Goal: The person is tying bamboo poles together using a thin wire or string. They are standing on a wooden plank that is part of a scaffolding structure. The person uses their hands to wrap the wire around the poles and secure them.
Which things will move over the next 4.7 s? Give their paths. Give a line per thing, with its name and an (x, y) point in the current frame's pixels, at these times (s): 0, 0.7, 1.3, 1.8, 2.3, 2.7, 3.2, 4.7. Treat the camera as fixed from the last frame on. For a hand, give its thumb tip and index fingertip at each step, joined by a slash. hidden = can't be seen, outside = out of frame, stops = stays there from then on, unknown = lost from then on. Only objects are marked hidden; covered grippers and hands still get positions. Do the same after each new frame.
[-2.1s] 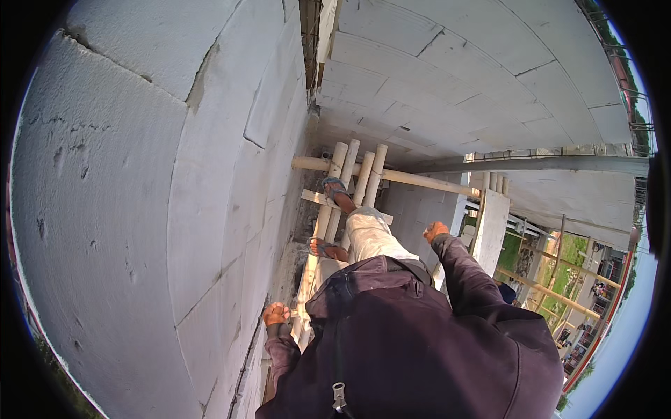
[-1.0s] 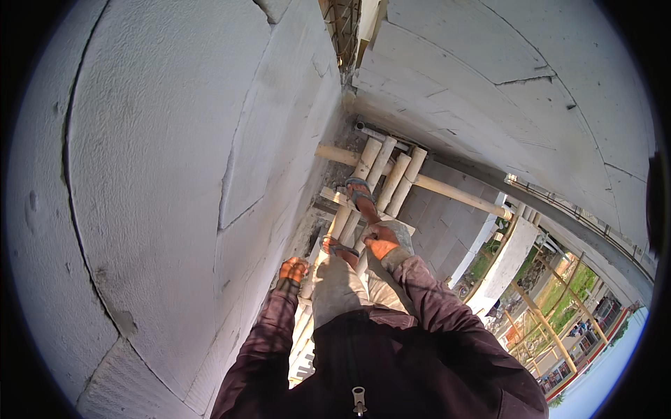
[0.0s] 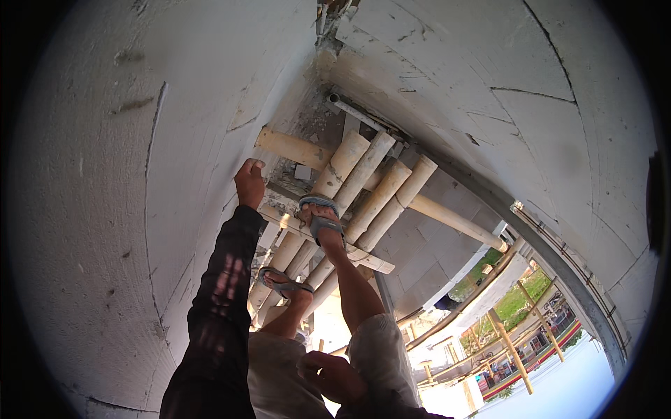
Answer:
left hand: (259, 165)/(262, 166) outside unknown
right hand: (300, 373)/(304, 369) (358, 226)/(354, 221) unknown

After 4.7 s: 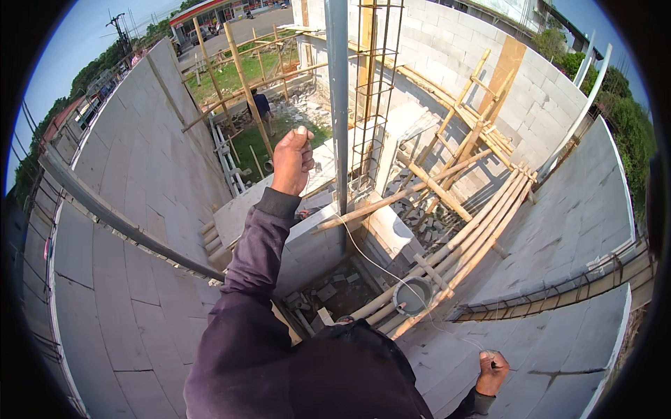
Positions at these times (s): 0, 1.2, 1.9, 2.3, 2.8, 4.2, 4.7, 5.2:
thin white string: (380, 267) (403, 279) (355, 279) (368, 284) (358, 292) (342, 284) (271, 294) (224, 284)
left hand: (303, 129)/(308, 138) (387, 245)/(392, 255) (288, 211)/(290, 204) (283, 235)/(276, 248) (361, 297)/(360, 307) (341, 290)/(348, 294) (179, 277)/(184, 285) (175, 238)/(181, 241)
right hand: (483, 354)/(481, 358) (416, 292)/(420, 292) (400, 308)/(401, 309) (441, 305)/(441, 306) (387, 306)/(386, 306) (348, 292)/(357, 290) (342, 273)/(343, 272) (236, 42)/outside

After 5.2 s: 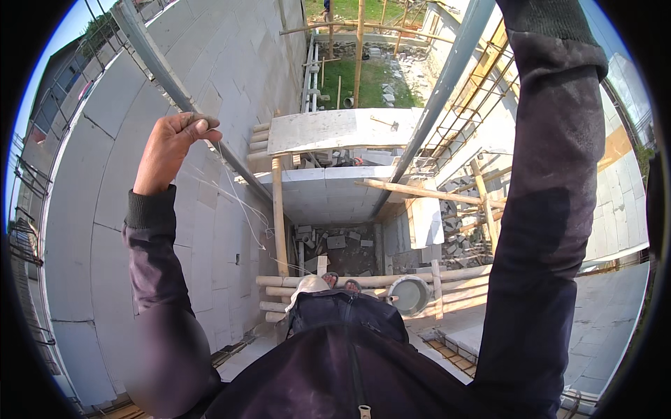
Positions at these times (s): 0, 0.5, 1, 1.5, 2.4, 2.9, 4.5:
thin white string: (233, 189) (257, 169) (360, 205) (341, 211) (318, 224) (281, 191) (177, 204)
left hand: (210, 115)/(216, 122) (156, 122)/(162, 135) (350, 192)/(356, 197) (317, 199)/(311, 200) (280, 211)/(278, 209) (228, 199)/(224, 188) (120, 136)/(127, 138)
right hand: outside (347, 194)/(345, 202) (373, 206)/(369, 208) (366, 220)/(366, 229) (360, 239)/(357, 236) (337, 215)/(337, 220) (458, 342)/(459, 343)

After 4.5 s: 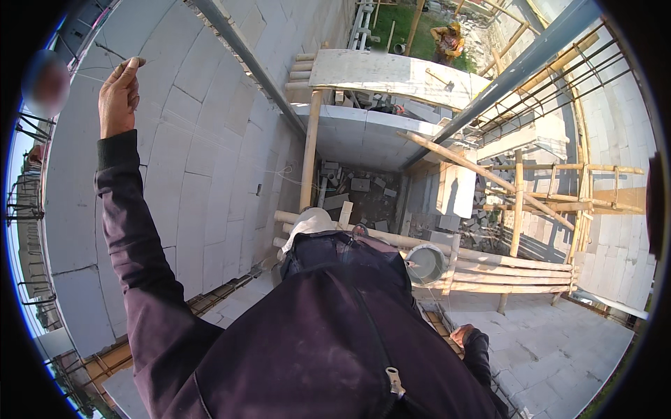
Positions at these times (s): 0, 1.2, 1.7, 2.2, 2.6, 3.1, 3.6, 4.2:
thin white string: (199, 136) (310, 117) (336, 188) (308, 53) (329, 21) outside (321, 8) (312, 40)
left hand: (132, 60)/(141, 61) (143, 14)/(150, 7) (281, 171)/(279, 174) (299, 67)/(300, 75) (283, 23)/(282, 27) (275, 17)/(274, 21) (301, 47)/(305, 50) (343, 80)/(346, 91)
right hand: (458, 328)/(459, 329) (618, 173)/(641, 181) (400, 186)/(402, 188) (313, 59)/(311, 66) (391, 27)/(397, 31) outside outside (282, 23)/(282, 26)

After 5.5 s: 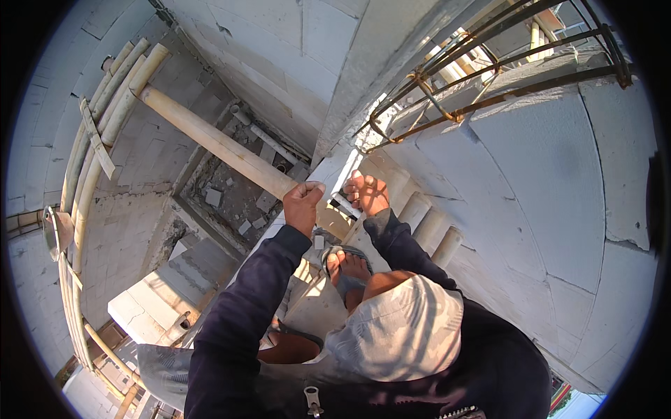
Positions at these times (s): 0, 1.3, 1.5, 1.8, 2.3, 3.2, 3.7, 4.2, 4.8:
thin white string: (333, 192) (333, 128) (332, 129) (333, 149) (304, 156) (317, 174) (320, 182) (315, 161) (323, 158)
left hand: (323, 187)/(323, 189) (300, 111)/(298, 104) (304, 110)/(301, 102) (298, 116)/(293, 107) (268, 139)/(271, 143) (316, 178)/(316, 180) (312, 178)/(313, 177) (301, 175)/(306, 166) (304, 178)/(309, 169)
right hand: (355, 172)/(352, 178) (339, 132)/(342, 130) (338, 133)/(342, 124) (339, 146)/(337, 145) (342, 141)/(340, 145) (321, 163)/(319, 166) (329, 188)/(327, 185) (347, 144)/(348, 144) (345, 129)/(349, 130)

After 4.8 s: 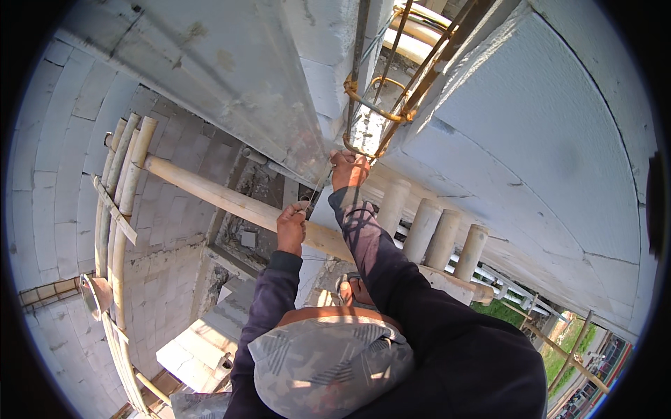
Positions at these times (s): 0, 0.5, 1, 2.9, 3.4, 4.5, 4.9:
thin white string: (319, 189) (316, 194) (318, 193) (317, 193) (237, 269) outside outside
left hand: (304, 214)/(307, 204) (305, 213)/(308, 202) (306, 212)/(309, 201) (295, 218)/(298, 219) (219, 283)/(221, 288) outside unknown
right hand: (333, 154)/(338, 154) (328, 172)/(331, 153) (328, 168)/(335, 143) (342, 158)/(333, 145) (255, 254)/(254, 243) outside outside

